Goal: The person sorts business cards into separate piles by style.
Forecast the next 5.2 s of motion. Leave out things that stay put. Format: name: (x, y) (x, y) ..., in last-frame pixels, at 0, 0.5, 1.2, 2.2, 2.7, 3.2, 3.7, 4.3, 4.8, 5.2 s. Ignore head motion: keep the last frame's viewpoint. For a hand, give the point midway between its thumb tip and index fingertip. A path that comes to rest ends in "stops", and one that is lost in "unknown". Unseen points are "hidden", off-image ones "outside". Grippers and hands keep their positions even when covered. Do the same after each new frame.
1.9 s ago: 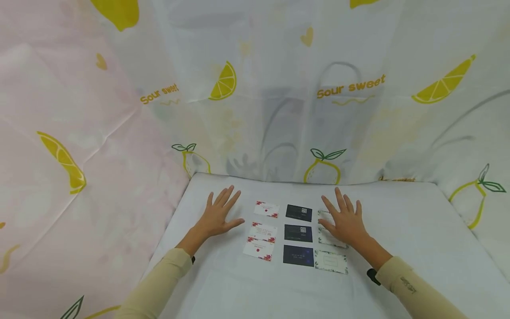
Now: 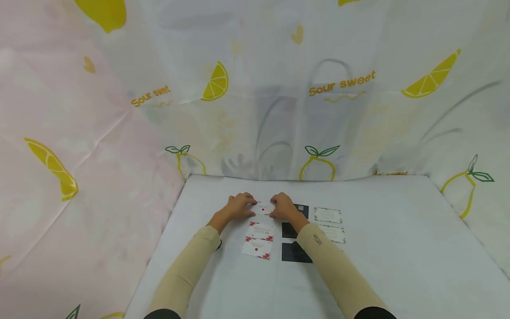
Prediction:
left hand: (252, 210) (248, 207) (247, 206) (247, 207) (247, 207) (244, 203) (245, 208) (250, 223) (252, 229) (251, 229)
right hand: (266, 209) (261, 207) (262, 206) (261, 207) (261, 207) (261, 205) (265, 209) (266, 223) (265, 229) (264, 233)

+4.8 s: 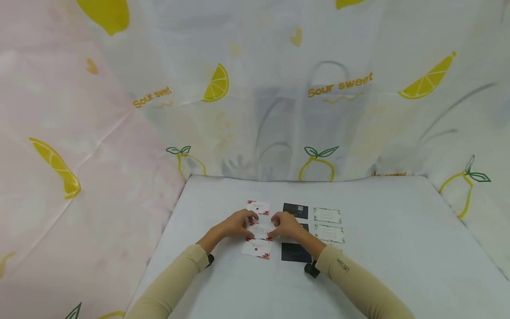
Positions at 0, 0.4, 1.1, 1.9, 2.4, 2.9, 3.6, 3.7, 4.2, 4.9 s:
white business card with red flowers: (261, 230) (261, 230) (260, 229) (259, 221) (258, 217) (258, 216) stops
left hand: (251, 228) (251, 229) (251, 228) (250, 220) (248, 217) stops
right hand: (265, 229) (264, 233) (264, 233) (264, 218) (263, 214) (259, 217) (258, 219) (258, 219) (258, 218) (258, 215)

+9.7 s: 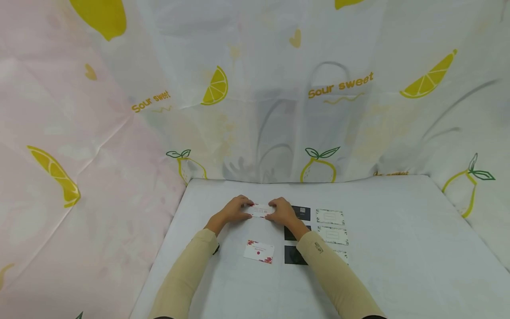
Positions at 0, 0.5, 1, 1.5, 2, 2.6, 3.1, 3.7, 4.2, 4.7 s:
left hand: (248, 211) (247, 210) (244, 207) (242, 212) (245, 226) (249, 238) (249, 243) (249, 248) stops
right hand: (263, 211) (263, 210) (263, 206) (266, 210) (263, 221) (259, 235) (259, 245) (261, 253) (261, 254) (262, 247)

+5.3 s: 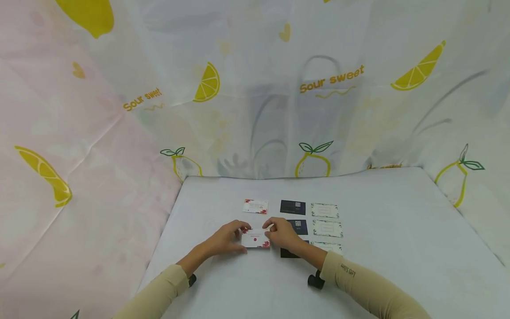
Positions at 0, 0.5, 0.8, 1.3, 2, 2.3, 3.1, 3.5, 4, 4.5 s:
white business card with red flowers: (256, 238) (254, 232) (253, 231) (253, 231) (251, 227) (252, 223) (254, 216) (254, 211) (255, 209) (256, 206)
left hand: (244, 240) (242, 233) (241, 233) (241, 233) (239, 229) (240, 225) (241, 218) (242, 212) (244, 210) (244, 206)
right hand: (259, 231) (257, 226) (254, 231) (253, 232) (253, 228) (253, 225) (255, 218) (256, 213) (258, 211) (258, 207)

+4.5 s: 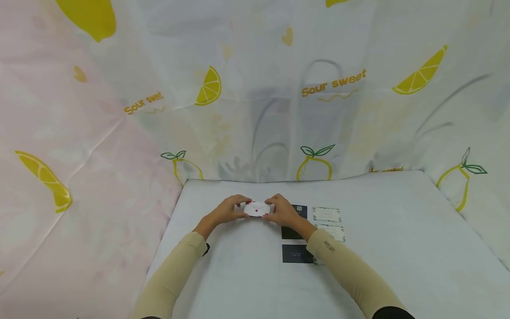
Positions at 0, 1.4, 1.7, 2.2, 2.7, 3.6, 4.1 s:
left hand: (245, 209) (246, 211) (246, 211) (246, 211) (246, 211) (254, 212) (263, 215)
right hand: (259, 211) (259, 211) (259, 211) (259, 211) (259, 211) (279, 212) (292, 211)

